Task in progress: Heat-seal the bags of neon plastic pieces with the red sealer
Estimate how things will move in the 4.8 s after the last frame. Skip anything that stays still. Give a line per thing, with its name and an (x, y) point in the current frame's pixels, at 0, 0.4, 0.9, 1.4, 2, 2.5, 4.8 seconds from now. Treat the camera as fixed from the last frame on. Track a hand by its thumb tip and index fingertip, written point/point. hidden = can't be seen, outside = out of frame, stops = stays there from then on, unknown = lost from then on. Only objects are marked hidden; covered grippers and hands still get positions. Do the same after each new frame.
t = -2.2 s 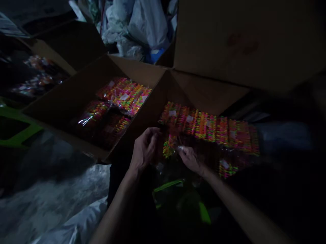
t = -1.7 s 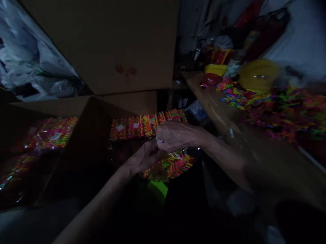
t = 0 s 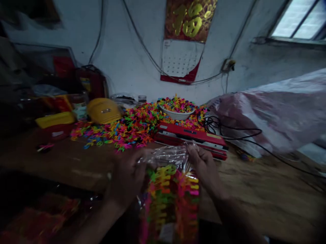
clear bag of neon plastic pieces: (170, 200) (185, 185) (186, 185) (190, 177) (183, 153) (174, 153) (184, 179)
left hand: (147, 159)/(153, 160) (178, 145)/(178, 143) (180, 145)/(178, 150) (182, 145)/(178, 144) (166, 123)/(170, 124) (163, 120)/(163, 119) (175, 142)/(175, 144)
right hand: (188, 147)/(185, 158) (200, 149)/(201, 154) unknown

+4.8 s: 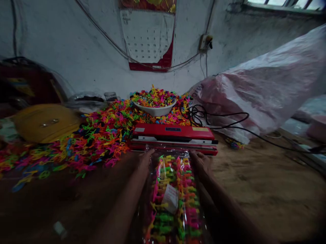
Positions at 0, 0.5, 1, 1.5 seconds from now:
clear bag of neon plastic pieces: (172, 197) (176, 193) (170, 189) (171, 185)
left hand: (155, 150)/(155, 152) (153, 148)/(155, 151) (149, 145)/(147, 148) (151, 143)/(149, 147)
right hand: (191, 151)/(190, 156) (198, 149)/(196, 156) (194, 146)/(194, 152) (195, 147)/(194, 152)

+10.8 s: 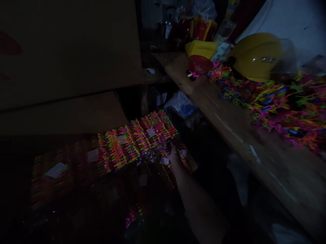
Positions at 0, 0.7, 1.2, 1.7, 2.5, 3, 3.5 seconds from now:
right hand: (170, 141)/(166, 144) (176, 116)/(174, 120) unknown

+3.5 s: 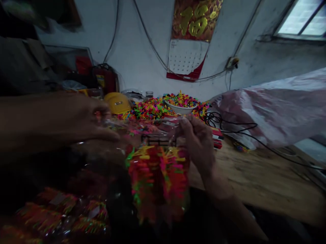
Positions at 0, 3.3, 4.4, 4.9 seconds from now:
clear bag of neon plastic pieces: (158, 176) (180, 158) (182, 155) (183, 155)
red heat sealer: (216, 138) (191, 126) stops
left hand: (114, 128)/(102, 128) (181, 128)/(177, 125) (182, 120)/(181, 123) (161, 118)/(161, 117)
right hand: (181, 120)/(177, 129) (192, 128)/(191, 131) stops

